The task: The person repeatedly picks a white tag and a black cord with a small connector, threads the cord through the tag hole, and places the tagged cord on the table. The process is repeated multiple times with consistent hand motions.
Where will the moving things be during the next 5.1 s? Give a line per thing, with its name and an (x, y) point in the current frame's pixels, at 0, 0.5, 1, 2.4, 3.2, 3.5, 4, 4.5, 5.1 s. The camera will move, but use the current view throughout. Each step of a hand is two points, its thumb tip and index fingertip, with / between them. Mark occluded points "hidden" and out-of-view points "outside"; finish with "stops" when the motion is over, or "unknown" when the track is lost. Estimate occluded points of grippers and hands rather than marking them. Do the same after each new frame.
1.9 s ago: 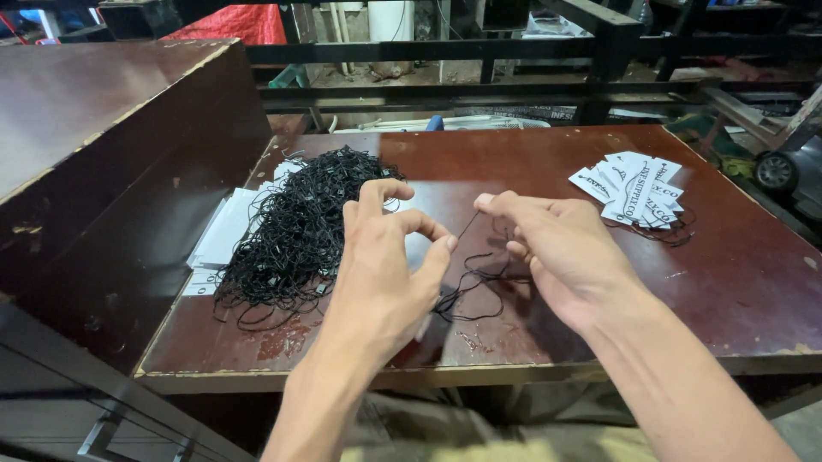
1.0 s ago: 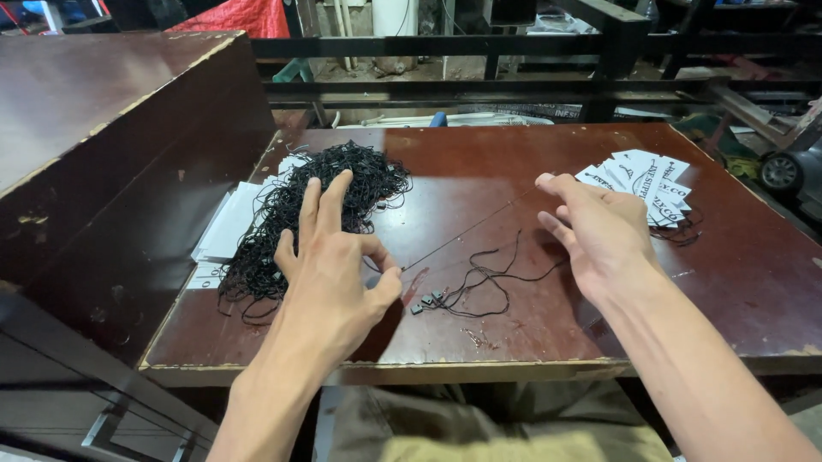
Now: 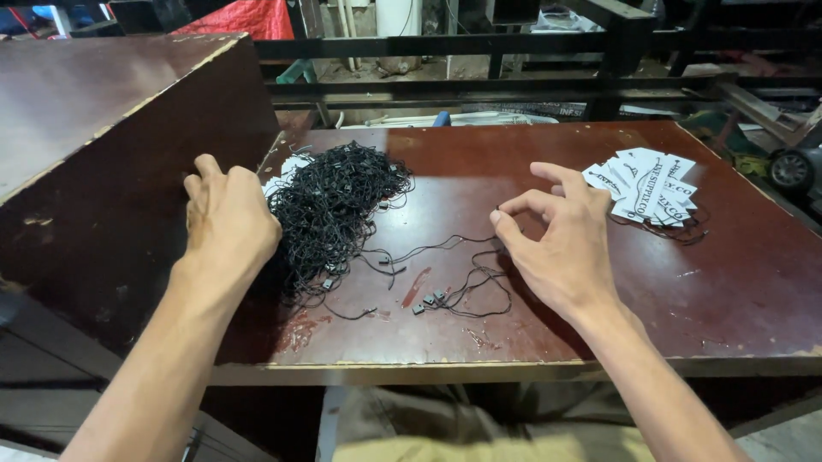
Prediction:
black cord with connector: (439, 244) (439, 245) (440, 244) (436, 244) (478, 227) (481, 243) stops
white printed tag: hidden hidden (266, 181) (347, 194) (449, 218) (458, 223) (463, 232) (468, 234) (479, 232)
left hand: (252, 223)/(244, 208) (242, 212)/(233, 206) (257, 200)/(232, 181) (343, 205)/(341, 201) (467, 235)/(438, 211) (469, 231)/(452, 211) (476, 240)/(459, 220) (463, 217)/(460, 215) (478, 221)/(479, 218)
right hand: (501, 221)/(500, 216) (500, 222)/(502, 219) (500, 221)/(502, 215) (493, 227)/(493, 222) (478, 235)/(484, 230) (482, 236)/(482, 231) (482, 236)/(485, 230) (481, 233)/(482, 226) (485, 232)/(486, 222)

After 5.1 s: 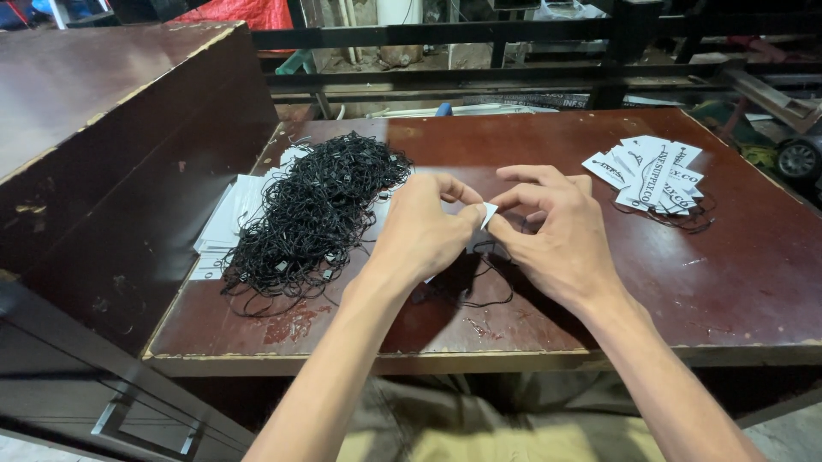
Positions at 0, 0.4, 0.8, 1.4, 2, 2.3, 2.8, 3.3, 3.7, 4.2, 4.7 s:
black cord with connector: (485, 236) (493, 225) (492, 200) (488, 205) (468, 207) (459, 205) (442, 195) (419, 189) (414, 192) (409, 199) (455, 240)
white printed tag: (480, 221) (468, 248) (479, 252) (493, 256) (493, 258) (494, 263) (503, 256) stops
left hand: (479, 210)/(481, 207) (479, 202)/(483, 203) (484, 204)/(488, 204) (476, 208)/(478, 212) (441, 213)/(433, 213) (427, 206)/(420, 206) (380, 190)/(376, 190) (327, 185)/(325, 188) (312, 183)/(308, 188) (298, 190)/(297, 195) (400, 227)/(393, 218)
right hand: (487, 221)/(488, 210) (492, 210)/(484, 210) (490, 208)/(486, 211) (494, 216)/(490, 227) (497, 215)/(499, 223) (494, 222)/(496, 232) (508, 215)/(502, 226) (509, 214)/(505, 224) (505, 214)/(502, 219) (503, 220)/(500, 219) (504, 212)/(500, 218)

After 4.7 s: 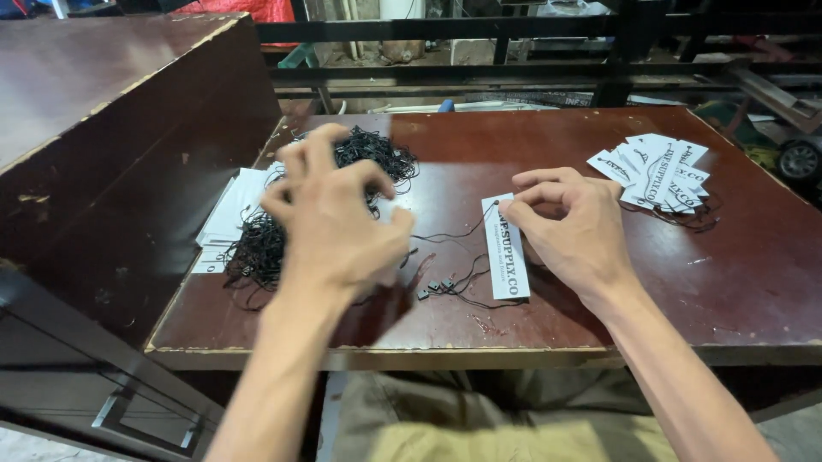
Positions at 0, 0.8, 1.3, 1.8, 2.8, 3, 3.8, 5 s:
black cord with connector: (456, 235) (481, 185) (481, 182) (480, 187) (502, 197) (492, 206) (468, 199) (441, 208)
white printed tag: (506, 248) (489, 226) (490, 222) (491, 224) (503, 200) (498, 203) (467, 201) (439, 181)
left hand: (401, 221)/(394, 212) (468, 194)/(467, 201) (468, 201)/(466, 205) (461, 203)/(461, 209) (495, 246)/(487, 257) (471, 194)/(456, 231) (449, 156)/(450, 169) (419, 141)/(421, 149)
right hand: (506, 207)/(502, 213) (497, 214)/(491, 224) (503, 211)/(496, 222) (504, 211)/(499, 223) (514, 187)/(503, 201) (510, 189)/(503, 193) (468, 170)/(470, 184) (443, 219)/(446, 222)

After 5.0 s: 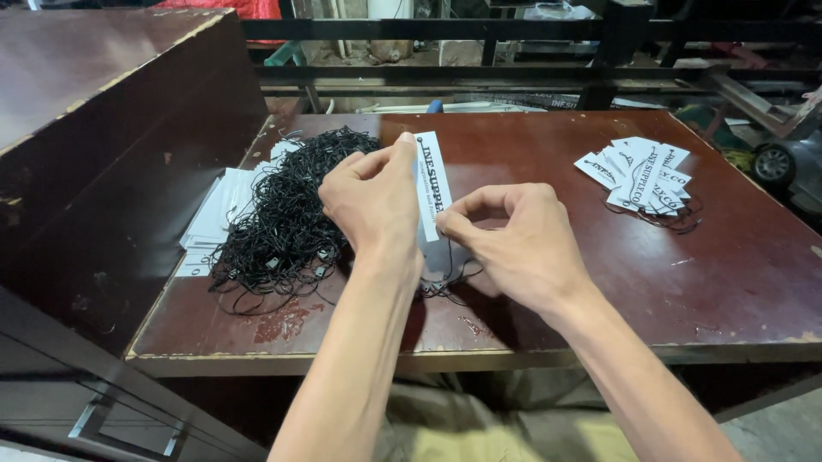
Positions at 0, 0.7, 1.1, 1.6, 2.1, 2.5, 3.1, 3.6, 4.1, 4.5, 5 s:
black cord with connector: (434, 212) (451, 207) (456, 215) (458, 221) (453, 212) (452, 190) (461, 195) (468, 178) (467, 186) stops
white printed tag: (433, 185) (431, 166) (433, 163) (421, 160) (427, 162) (433, 165) (446, 173) (456, 157) (456, 168) stops
left hand: (412, 144)/(415, 152) (426, 178)/(426, 184) (435, 173)/(431, 184) (427, 163)/(426, 178) (433, 166)/(432, 191) (437, 176)/(428, 212) (450, 182)/(449, 200) (449, 176)/(466, 203) (448, 155)/(453, 190) (462, 185)/(453, 186) (467, 188)/(466, 175)
right hand: (437, 223)/(440, 226) (451, 212)/(448, 216) (451, 207)/(451, 211) (453, 216)/(451, 222) (451, 212)/(452, 209) (460, 203)/(460, 195) (471, 199)/(482, 182) (474, 187)/(496, 181) (474, 200)/(494, 186) (459, 190)/(458, 199) (457, 213)/(455, 225)

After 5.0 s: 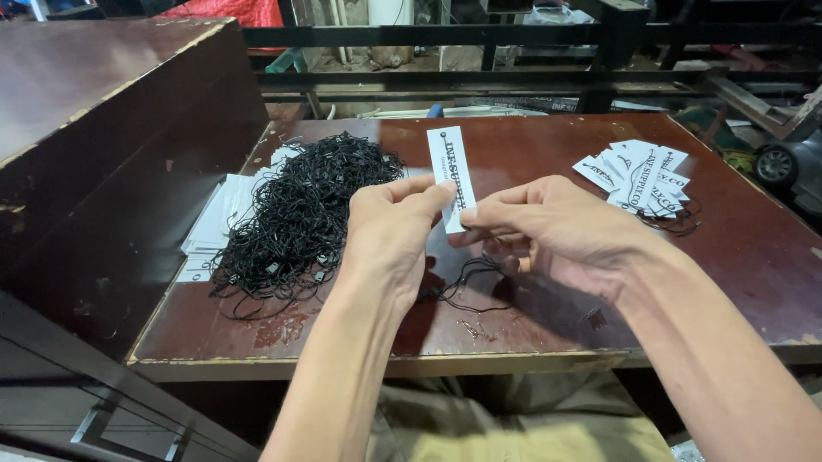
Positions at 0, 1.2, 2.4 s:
black cord with connector: (459, 193) (486, 182) (485, 207)
white printed tag: (452, 178) (480, 175) (487, 205)
left hand: (464, 193)/(463, 180) (472, 224)/(465, 224) (466, 172)/(458, 172)
right hand: (454, 218)/(452, 230) (478, 145)/(489, 151) (465, 188)/(462, 185)

